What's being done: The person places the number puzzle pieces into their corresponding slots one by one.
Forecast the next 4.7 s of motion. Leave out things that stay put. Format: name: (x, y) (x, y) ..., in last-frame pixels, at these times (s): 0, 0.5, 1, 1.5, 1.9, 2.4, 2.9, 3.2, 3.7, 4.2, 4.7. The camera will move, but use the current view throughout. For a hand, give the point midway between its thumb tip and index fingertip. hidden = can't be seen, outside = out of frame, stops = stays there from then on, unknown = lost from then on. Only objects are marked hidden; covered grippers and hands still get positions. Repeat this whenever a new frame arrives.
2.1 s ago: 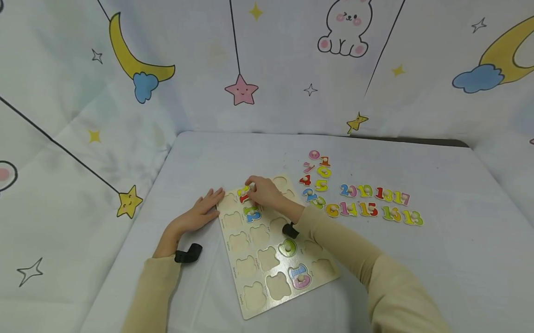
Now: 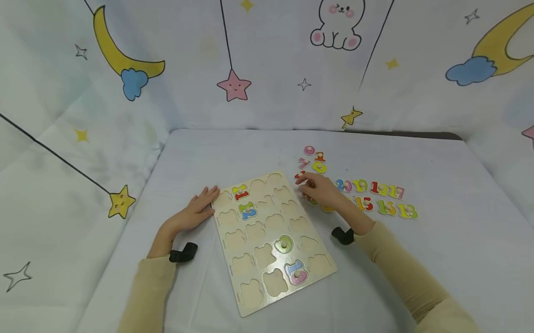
green and yellow number 13 piece: (407, 212) (407, 212) (407, 212) (405, 210) (408, 210) (409, 213) (394, 203) (353, 197) (291, 207) (258, 223) (253, 230)
right hand: (299, 188) (357, 188) (405, 205) (408, 213) (411, 215) (419, 216) (404, 209) (363, 201) (301, 210) (267, 223) (261, 229)

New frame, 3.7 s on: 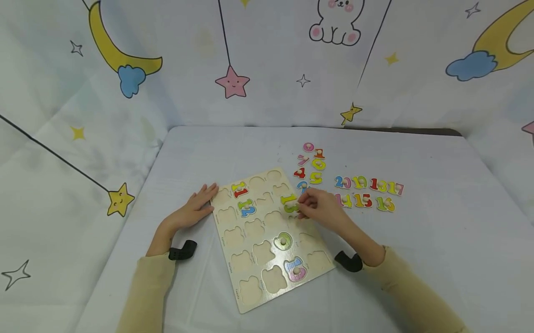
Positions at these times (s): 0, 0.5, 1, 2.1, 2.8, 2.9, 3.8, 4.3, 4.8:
green and yellow number 13 piece: (290, 204) (257, 221) (252, 227) stops
right hand: (300, 208) (266, 221) (260, 227) (256, 230) (259, 228) (260, 228) (364, 190) (387, 202) (389, 204)

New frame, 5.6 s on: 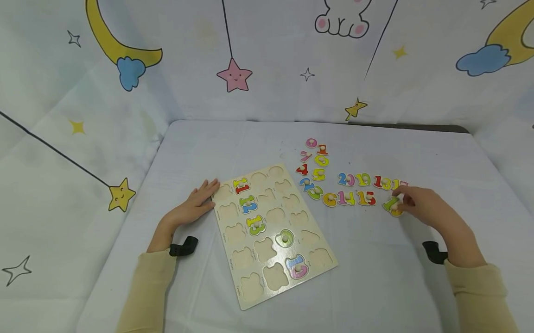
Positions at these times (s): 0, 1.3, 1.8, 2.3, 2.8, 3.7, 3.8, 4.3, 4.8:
green and orange number 16 piece: (393, 206) (263, 185) (224, 191) stops
right hand: (399, 206) (271, 179) (230, 186) (226, 187) (224, 186) (226, 190) (228, 191) (269, 197) (338, 192)

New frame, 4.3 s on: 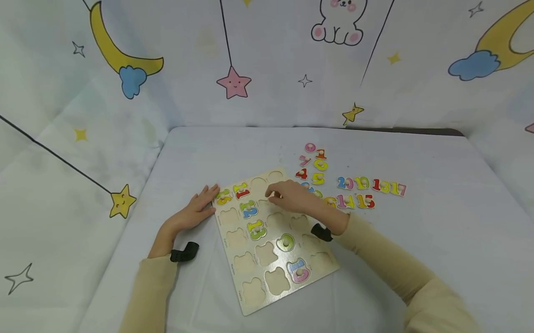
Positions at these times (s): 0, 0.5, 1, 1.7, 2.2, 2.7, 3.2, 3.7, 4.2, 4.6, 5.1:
orange and red number 15 piece: (365, 202) (365, 202) (365, 202) (366, 199) (367, 201) (368, 205) (335, 218) (283, 259) (275, 275) (277, 277) (276, 280)
right hand: (269, 200) (337, 194) (369, 197) (369, 200) (374, 203) (377, 207) (342, 216) (288, 254) (279, 271) (281, 275) (281, 276)

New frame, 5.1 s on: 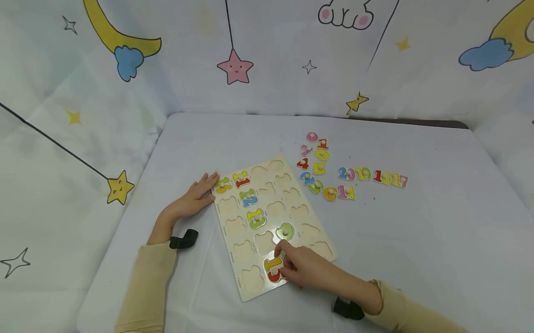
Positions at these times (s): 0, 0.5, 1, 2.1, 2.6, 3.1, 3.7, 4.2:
pink and yellow number 14 piece: (346, 192) (346, 192) (346, 192) (346, 192) (347, 190) (349, 189) (351, 198) (338, 205)
right hand: (279, 266) (281, 270) (282, 268) (345, 191) (348, 193) (349, 192) (356, 202) (340, 205)

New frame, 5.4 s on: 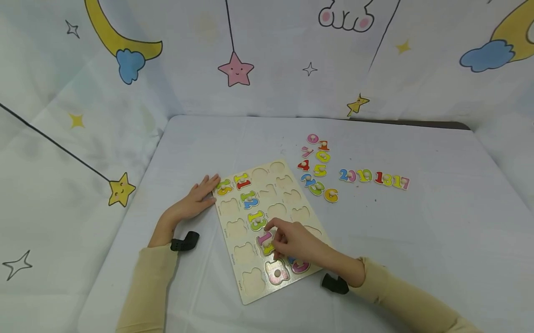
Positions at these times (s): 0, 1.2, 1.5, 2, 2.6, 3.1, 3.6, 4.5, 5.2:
right hand: (269, 240) (268, 240) (267, 241) (279, 228) (331, 188) (331, 197) (332, 198) (341, 203) (340, 199)

